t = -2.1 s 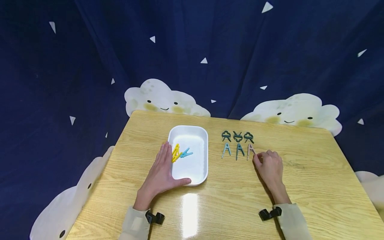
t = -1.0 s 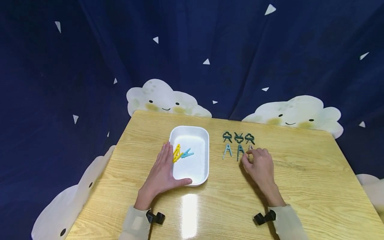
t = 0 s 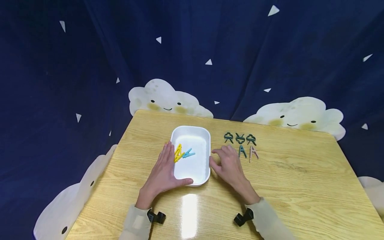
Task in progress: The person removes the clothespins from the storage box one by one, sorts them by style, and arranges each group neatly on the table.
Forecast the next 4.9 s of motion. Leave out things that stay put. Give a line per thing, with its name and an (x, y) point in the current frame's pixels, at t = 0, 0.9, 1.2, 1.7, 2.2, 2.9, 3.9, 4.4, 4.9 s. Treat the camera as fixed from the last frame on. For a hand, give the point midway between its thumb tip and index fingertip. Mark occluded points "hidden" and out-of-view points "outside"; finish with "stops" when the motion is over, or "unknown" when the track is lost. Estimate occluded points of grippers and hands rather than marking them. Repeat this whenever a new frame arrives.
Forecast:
yellow clothespin: (179, 157) (179, 157) (179, 157) (179, 160) (179, 164) (181, 162) (184, 164) (184, 164) (187, 160)
right hand: (213, 155) (193, 155) (188, 155) (188, 158) (183, 163) (188, 162) (184, 166) (184, 165) (186, 160)

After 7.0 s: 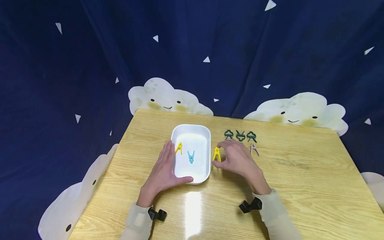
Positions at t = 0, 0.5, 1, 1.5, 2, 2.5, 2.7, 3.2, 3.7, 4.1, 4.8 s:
yellow clothespin: (217, 154) (230, 159) (230, 163) stops
right hand: (217, 154) (230, 159) (230, 166) (230, 166) (228, 162) (216, 159) (211, 158) (196, 160) (191, 158) (186, 150) (185, 153)

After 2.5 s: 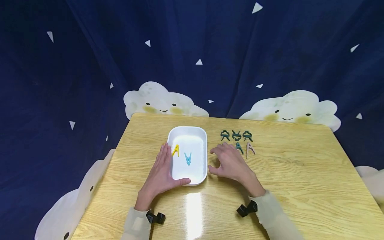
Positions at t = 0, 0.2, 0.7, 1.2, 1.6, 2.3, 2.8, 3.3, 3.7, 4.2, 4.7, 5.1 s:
yellow clothespin: (176, 150) (176, 150) (176, 150) (176, 150) (176, 150) (176, 150) (176, 152) (178, 153) (183, 152) (189, 151) (199, 151) (209, 151)
right hand: (212, 159) (207, 159) (193, 161) (188, 160) (183, 152) (182, 154) (180, 155) (183, 156) (187, 153) (193, 153) (203, 153) (213, 152)

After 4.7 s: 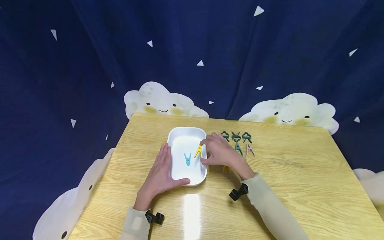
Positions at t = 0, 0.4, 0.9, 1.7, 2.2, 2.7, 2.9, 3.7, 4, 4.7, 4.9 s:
yellow clothespin: (199, 151) (209, 151) (228, 155) (239, 165) stops
right hand: (202, 153) (213, 153) (231, 156) (242, 166) (244, 166) (235, 162) (226, 160) (192, 163) (190, 162) (196, 162) (195, 164)

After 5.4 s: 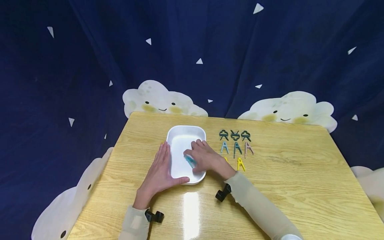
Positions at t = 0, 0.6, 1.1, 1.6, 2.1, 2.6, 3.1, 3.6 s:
bright blue clothespin: (190, 161) (191, 160) (191, 160) (195, 159) (208, 155) (222, 157) (239, 159) (251, 163)
right hand: (191, 163) (192, 163) (191, 163) (195, 161) (207, 156) (222, 158) (239, 161) (251, 165)

